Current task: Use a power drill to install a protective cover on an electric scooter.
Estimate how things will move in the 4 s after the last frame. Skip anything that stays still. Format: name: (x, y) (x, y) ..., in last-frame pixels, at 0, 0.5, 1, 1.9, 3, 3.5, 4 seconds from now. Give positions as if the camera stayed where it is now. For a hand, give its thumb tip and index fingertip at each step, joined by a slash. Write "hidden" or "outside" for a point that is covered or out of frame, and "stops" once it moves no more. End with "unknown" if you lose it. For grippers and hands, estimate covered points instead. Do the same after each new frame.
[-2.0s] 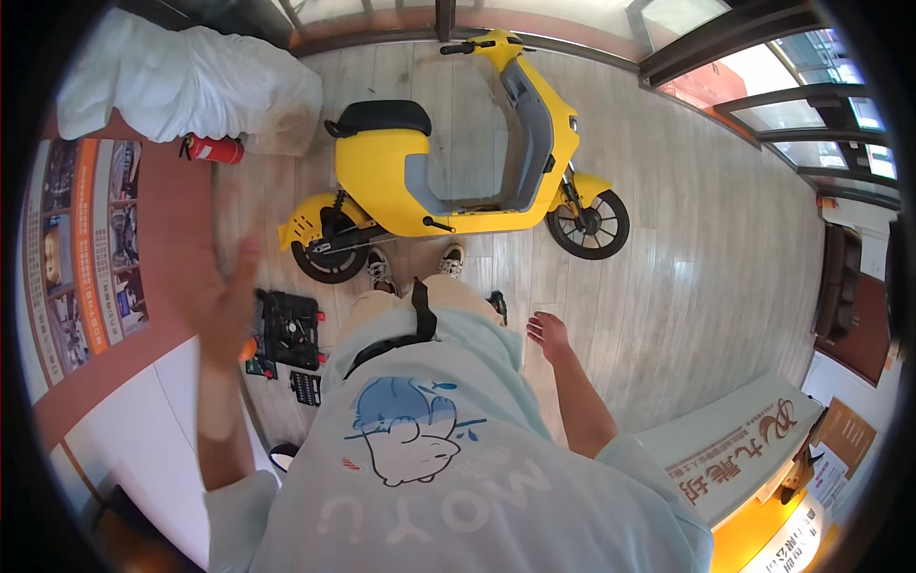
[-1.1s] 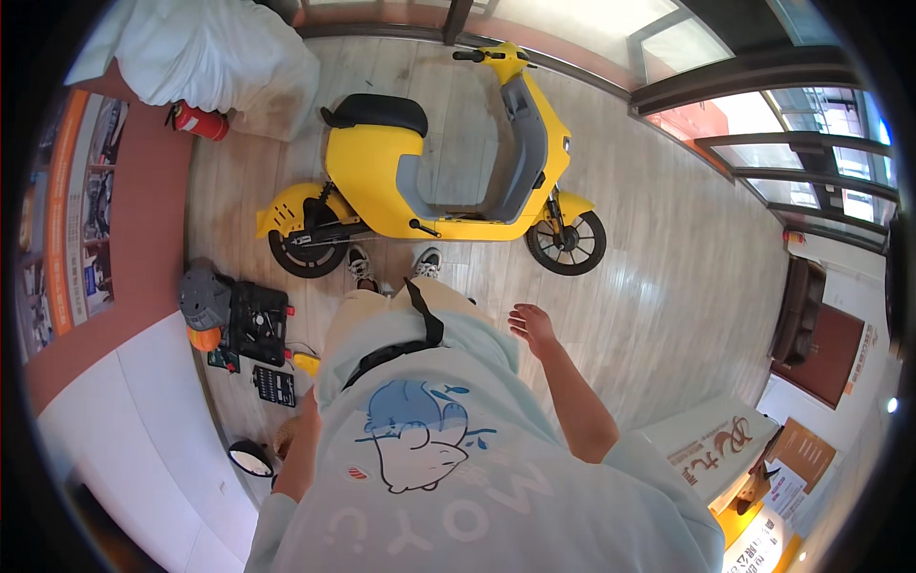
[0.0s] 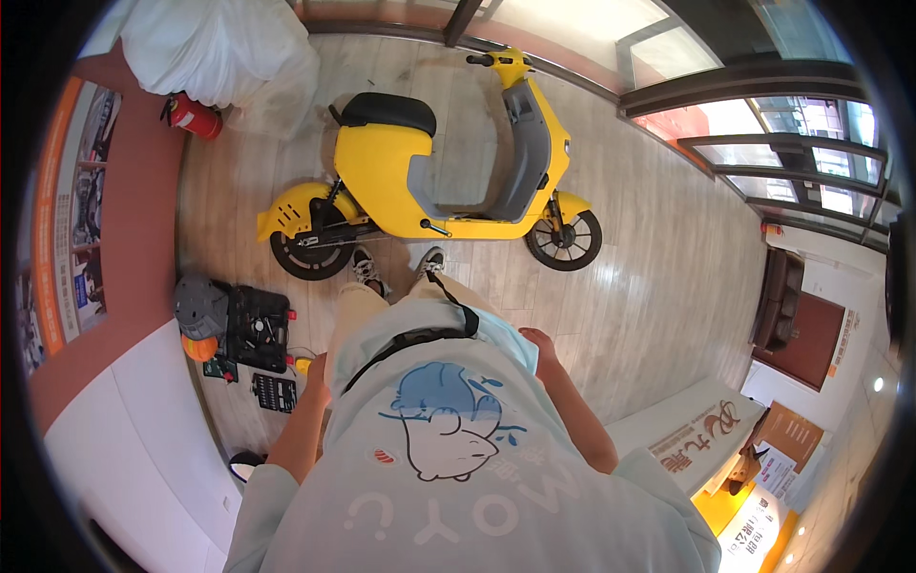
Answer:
left hand: (331, 351)/(343, 350) (328, 352)/(339, 351) (323, 346)/(333, 346) (320, 343)/(330, 344) (320, 345)/(329, 342) (321, 352)/(325, 345) (335, 358)/(339, 354)
right hand: (524, 331)/(517, 328) (522, 332)/(516, 330) (515, 340)/(510, 339) (506, 343)/(500, 342) (509, 348)/(495, 344) (512, 351)/(500, 349) (520, 344)/(509, 342)

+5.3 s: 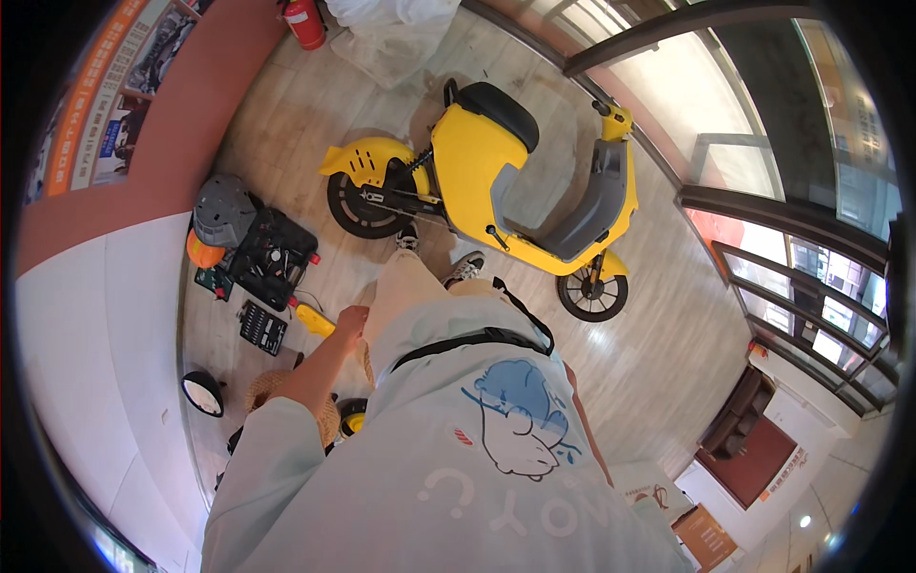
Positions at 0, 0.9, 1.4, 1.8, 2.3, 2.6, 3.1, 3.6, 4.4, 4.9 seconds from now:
yellow plastic protective cover: (316, 321) (316, 321) (316, 321) (316, 321) (316, 321) (316, 321) (316, 321) (318, 329) (333, 335) (331, 335)
left hand: (366, 313)/(374, 313) (363, 330)/(370, 328) (371, 357)/(390, 363) (390, 342)/(362, 321) (334, 295)/(329, 281) (331, 307)/(338, 294) (320, 284)/(312, 272) (335, 318)/(333, 319) (345, 329)/(328, 343) (348, 326)/(332, 344)
right hand: (555, 361)/(547, 360) (550, 346)/(547, 339) (531, 313)/(524, 313) (512, 315)/(511, 312) (470, 264)/(472, 251) (457, 242)/(457, 229) (461, 253)/(464, 233) (472, 250)/(473, 230) (456, 265)/(453, 245) (457, 259)/(462, 237)

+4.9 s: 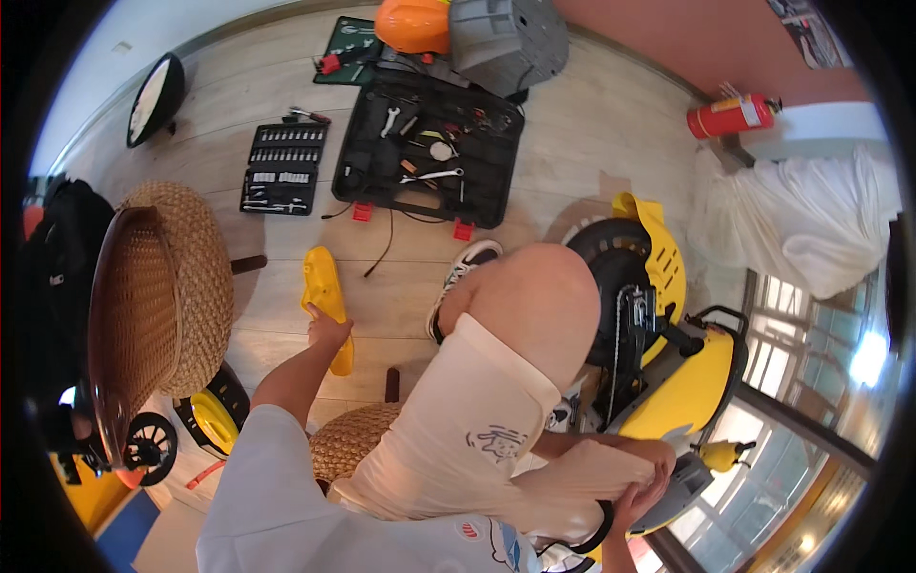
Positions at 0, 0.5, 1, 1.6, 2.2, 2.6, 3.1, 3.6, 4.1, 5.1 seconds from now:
yellow plastic protective cover: (328, 305) (334, 302) (443, 357) (626, 428) stops
left hand: (350, 323)/(305, 303) (337, 277)/(315, 257) (525, 167)/(513, 166) (560, 213)/(534, 222) (528, 274)/(517, 285) (540, 211)/(534, 228) (541, 234)/(527, 245) (534, 235)/(523, 241) (543, 241)/(523, 253) (518, 247)/(514, 254)
right hand: (638, 482)/(660, 464) (642, 483)/(665, 467) (633, 496)/(658, 478) (618, 535)/(632, 525) stops

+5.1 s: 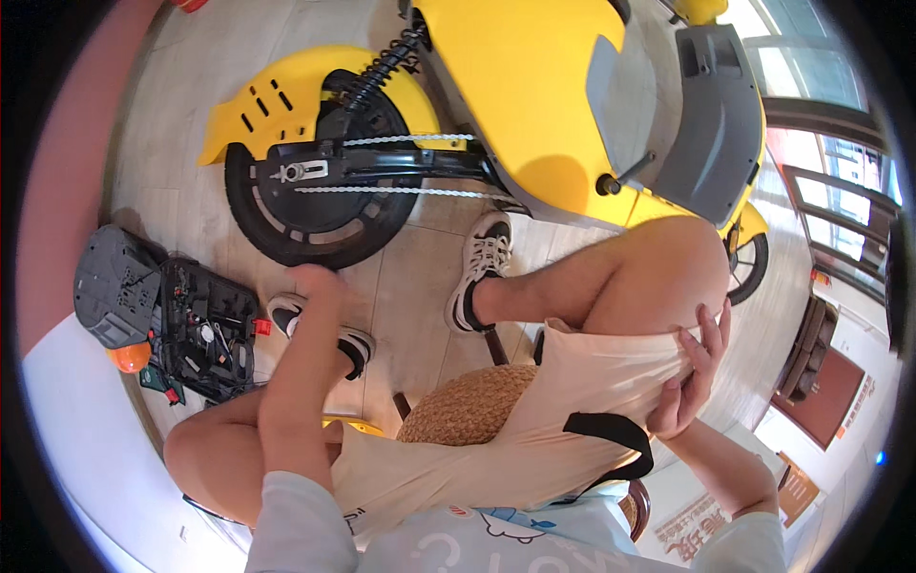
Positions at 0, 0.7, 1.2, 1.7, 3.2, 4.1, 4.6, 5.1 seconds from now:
black scooter rear wheel: (321, 175) (317, 172) (316, 167) (311, 166) (326, 155) (317, 155) stops
left hand: (286, 260)/(305, 246) (252, 246)/(280, 224) (277, 254)/(298, 232) (296, 254)/(316, 228) (254, 214)/(282, 208) (256, 235)/(273, 230) (347, 232)/(363, 215) (304, 234)/(320, 227)
right hand: (677, 375)/(684, 330) (669, 375)/(671, 333) (671, 373)/(673, 331) (670, 377)/(673, 335) (738, 521)/(770, 454) (785, 475)/(805, 409) (765, 483)/(798, 423) (759, 493)/(793, 440)

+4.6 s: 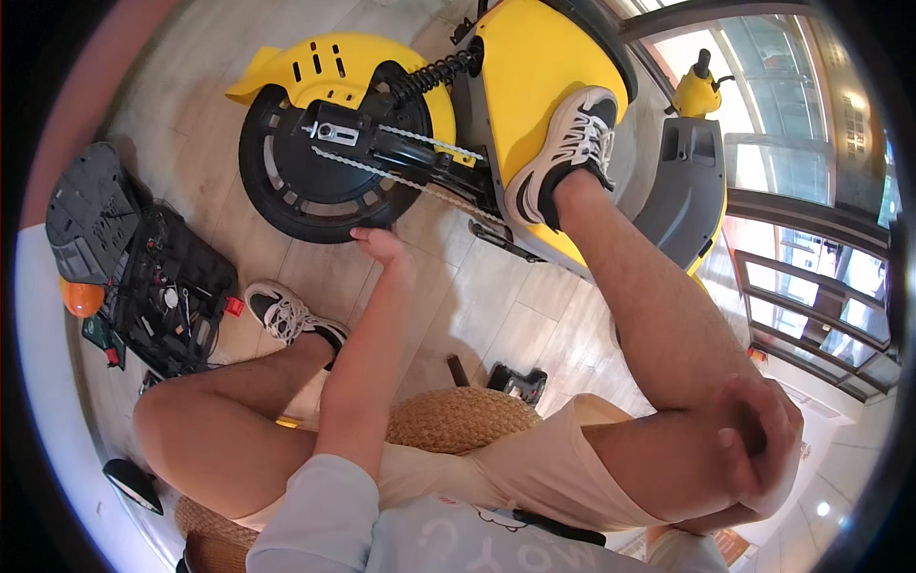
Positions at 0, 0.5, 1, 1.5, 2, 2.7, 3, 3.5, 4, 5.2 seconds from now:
left hand: (343, 232)/(358, 220) (303, 222)/(315, 220) (272, 215)/(294, 223) (274, 214)/(294, 220) (288, 219)/(308, 227) (274, 218)/(304, 226) (234, 168)/(254, 186) (254, 197)/(284, 197) (242, 199)/(267, 198) (242, 182)/(266, 173)
right hand: (729, 444)/(748, 391) (726, 449)/(748, 396) (729, 458)/(753, 399) (735, 458)/(755, 395) (737, 454)/(757, 391) (744, 456)/(760, 388) (744, 453)/(757, 388) (732, 458)/(741, 412) (731, 471)/(743, 430) (764, 460)/(765, 408)

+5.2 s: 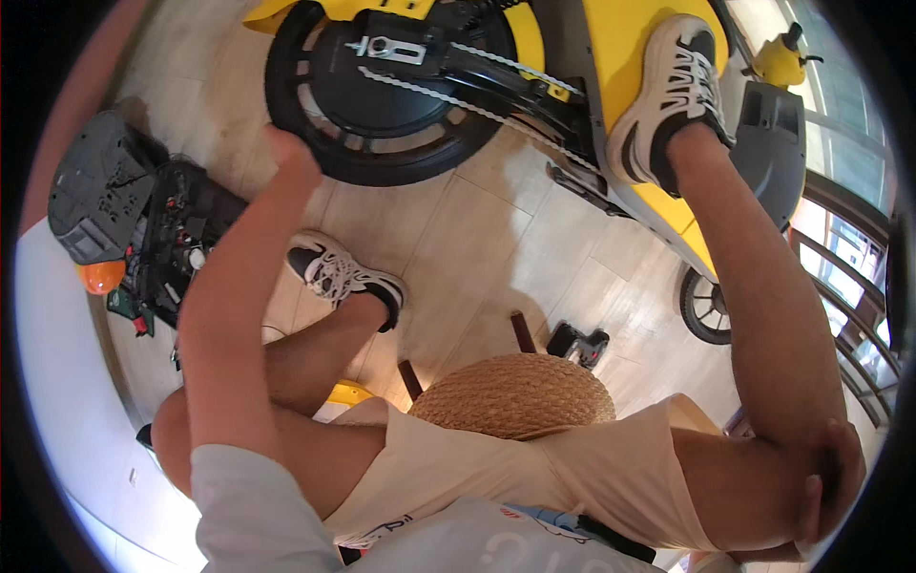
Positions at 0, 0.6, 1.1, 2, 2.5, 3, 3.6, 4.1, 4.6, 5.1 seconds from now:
black scooter rear wheel: (386, 74) (385, 77) (386, 80) (383, 80) (382, 81) (381, 86) (378, 83) (375, 79) (429, 78) (429, 78)
left hand: (272, 122)/(301, 109) (258, 83)/(296, 83) (259, 89)/(293, 98) (268, 103)/(285, 118) (264, 98)/(278, 121) (245, 127)/(281, 141) (264, 120)/(294, 119) (267, 133)/(275, 140) (317, 246)/(323, 216) (363, 302)/(356, 278)
right hand: (822, 491)/(840, 442) (818, 491)/(843, 432) (806, 478)/(831, 418) (806, 486)/(833, 423) (803, 492)/(831, 427) (802, 495)/(832, 427) (801, 495)/(831, 426) (797, 501)/(832, 434) (791, 534)/(825, 489) (749, 276)/(730, 248)

